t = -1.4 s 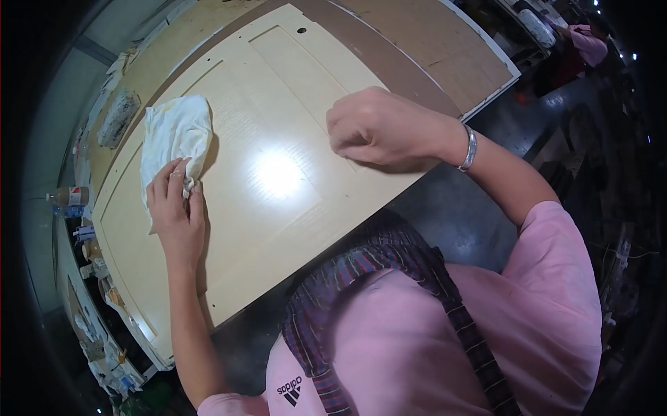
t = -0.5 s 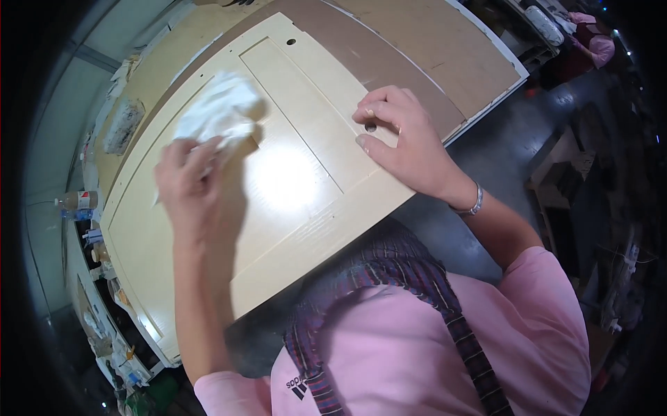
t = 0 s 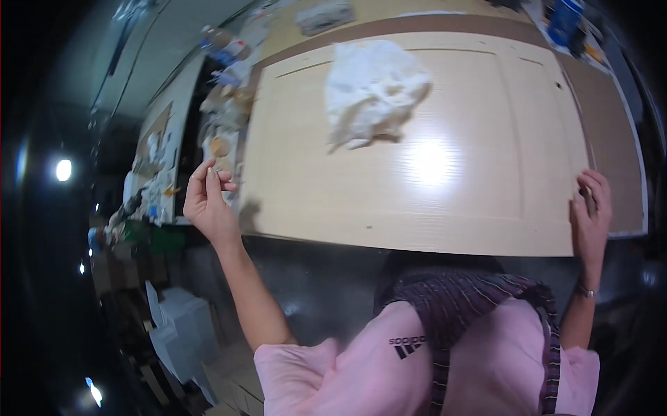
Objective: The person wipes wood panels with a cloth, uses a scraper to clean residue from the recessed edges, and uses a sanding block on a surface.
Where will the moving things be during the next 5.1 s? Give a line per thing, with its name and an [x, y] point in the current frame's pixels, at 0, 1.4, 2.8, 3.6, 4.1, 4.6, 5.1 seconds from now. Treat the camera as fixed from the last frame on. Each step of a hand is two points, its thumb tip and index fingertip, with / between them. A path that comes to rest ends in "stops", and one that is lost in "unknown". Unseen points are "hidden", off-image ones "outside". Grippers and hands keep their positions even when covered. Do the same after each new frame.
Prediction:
white cloth: [375, 88] [375, 88] [375, 88] [375, 88] [375, 88] [375, 88] [380, 74]
small metal scraper: hidden [223, 176] [226, 179] [231, 175] [217, 160] [340, 149] [575, 191]
left hand: [210, 170]/[213, 158] [218, 176]/[219, 175] [221, 182]/[221, 181] [224, 177]/[225, 175] [212, 166]/[213, 165] [320, 148]/[337, 146] [367, 94]/[376, 73]
right hand: [580, 198]/[580, 179] [620, 198]/[621, 208] [620, 199]/[622, 208] [620, 196]/[620, 206] [617, 191]/[622, 195] [334, 164]/[322, 136] [577, 207]/[571, 209]

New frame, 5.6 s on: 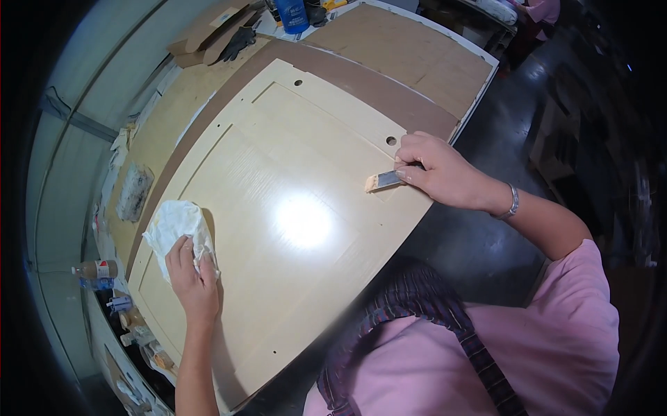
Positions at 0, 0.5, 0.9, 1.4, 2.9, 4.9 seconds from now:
white cloth: [179, 231] [179, 231] [180, 231] [178, 234] [207, 242] [207, 242]
small metal scraper: [386, 180] [389, 180] [389, 180] [399, 151] [329, 204] [346, 202]
left hand: [203, 258]/[192, 241] [204, 258]/[193, 241] [205, 257]/[193, 240] [205, 258]/[192, 238] [304, 215]/[307, 209] [315, 209]/[335, 190]
right hand: [401, 170]/[409, 172] [405, 172]/[416, 177] [404, 174]/[417, 174] [413, 154]/[410, 163] [419, 155]/[413, 150] [420, 155]/[414, 151]

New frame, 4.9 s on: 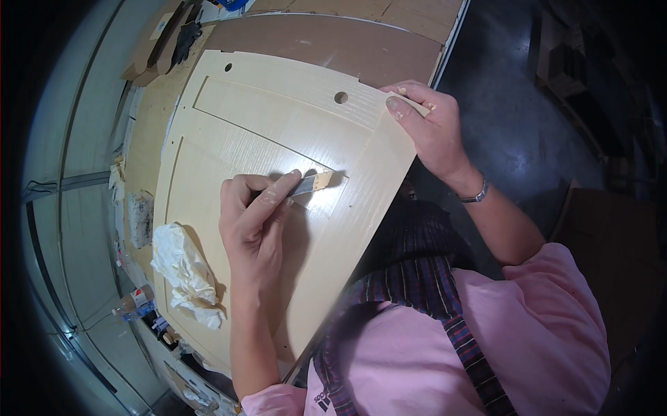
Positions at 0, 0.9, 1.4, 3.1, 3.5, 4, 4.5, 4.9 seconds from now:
white cloth: [185, 272] [185, 272] [185, 272] [144, 280] [177, 265] [275, 119] [279, 156] [294, 149]
small metal scraper: [312, 184] [304, 173] [274, 184] hidden hidden hidden hidden hidden
left hand: [281, 201]/[293, 176] [276, 198]/[300, 162] [256, 204]/[262, 175] [199, 321]/[189, 307] [183, 322]/[171, 311] [189, 320]/[186, 302] [186, 317]/[181, 299] [195, 362]/[185, 349]
right hand: [389, 102]/[383, 97] [390, 104]/[384, 98] [391, 104]/[384, 97] [203, 292]/[171, 275] [221, 312]/[210, 293] [327, 191]/[319, 182] [320, 219]/[311, 213] [327, 210]/[315, 202]

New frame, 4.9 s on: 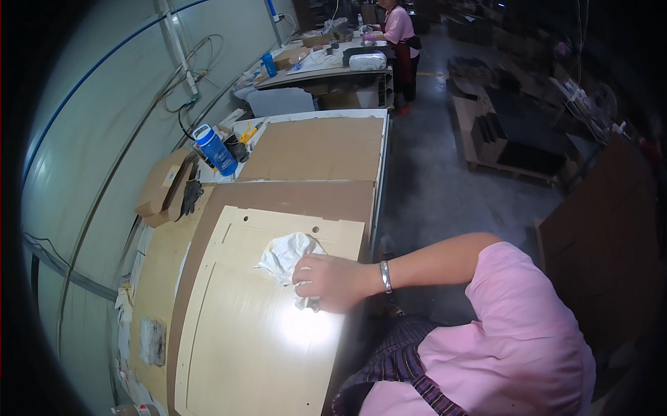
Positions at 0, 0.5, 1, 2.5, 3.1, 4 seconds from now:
white cloth: [291, 260] [300, 245] [299, 229] [216, 359] [189, 293] [320, 256]
left hand: outside outside outside [229, 362]/[202, 340] [202, 302]/[193, 292] [309, 254]/[311, 229]
right hand: [316, 300]/[308, 294] [329, 264]/[307, 265] [333, 247]/[312, 247] [277, 329]/[261, 314] [311, 242]/[317, 225] [321, 234]/[324, 229]

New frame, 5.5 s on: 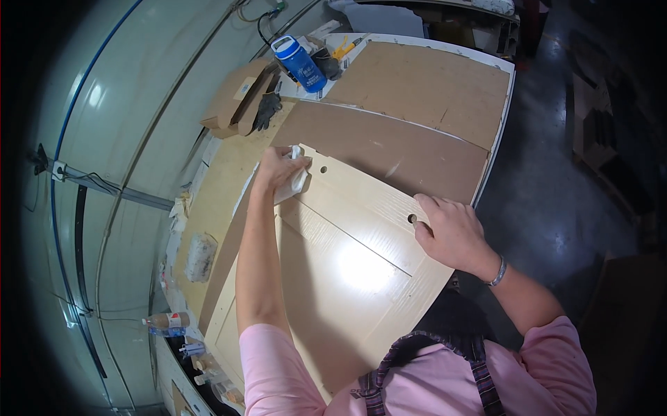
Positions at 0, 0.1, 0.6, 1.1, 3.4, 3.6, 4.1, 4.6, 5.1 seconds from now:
white cloth: [293, 177] [293, 178] [254, 288] [262, 401] hidden hidden hidden hidden hidden
small metal scraper: hidden hidden hidden hidden [322, 370] [344, 377] [390, 386] [429, 339] [427, 329]
cream wood panel: [318, 281] [319, 281] [309, 286] [304, 339] [309, 352] [314, 354] [329, 359] [324, 342] [329, 353]
left hand: [307, 162]/[299, 157] [305, 163]/[300, 154] [254, 279]/[248, 268] [251, 390]/[248, 391] [320, 387]/[317, 371] [344, 390]/[344, 376] [388, 399]/[380, 387] [438, 352]/[422, 347] [440, 339]/[421, 337]
right hand: [423, 222]/[424, 202] [423, 222]/[424, 201] [416, 228]/[425, 203] [468, 271]/[485, 263] [421, 274]/[401, 246] [419, 272]/[395, 242] [428, 283]/[406, 266] [347, 315]/[322, 308] [347, 314]/[325, 307]

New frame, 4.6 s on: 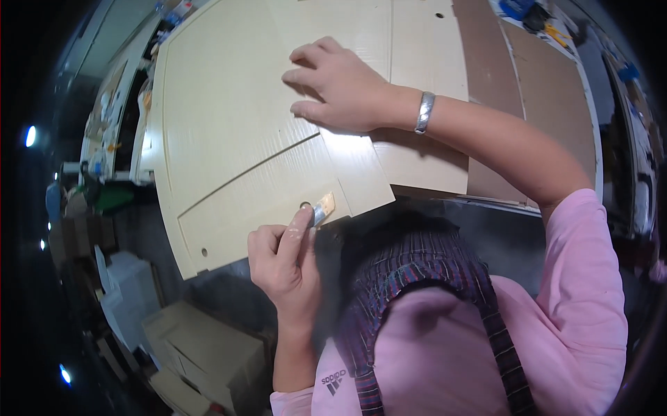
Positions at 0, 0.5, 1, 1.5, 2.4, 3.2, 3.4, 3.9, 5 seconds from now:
small metal scraper: [319, 211] [330, 202] [323, 200] [326, 197] [332, 214] [334, 207] [359, 170] [303, 231] [160, 256]
cream wood panel: [255, 104] [246, 115] [243, 116] [245, 116] [242, 120] [244, 121] [244, 120] [242, 122] [242, 104]
left hand: [308, 231]/[306, 208] [325, 225]/[319, 199] [317, 222]/[310, 198] [313, 220]/[313, 195] [320, 234]/[319, 214] [324, 229]/[320, 204] [337, 192]/[343, 163] [291, 253]/[285, 232] [161, 265]/[155, 253]
right hand: [301, 106]/[294, 79] [302, 105]/[297, 79] [301, 105]/[295, 78] [302, 105]/[295, 77] [301, 104]/[296, 77] [301, 104]/[297, 78] [302, 103]/[297, 78] [309, 102]/[300, 75] [315, 78]/[319, 61]

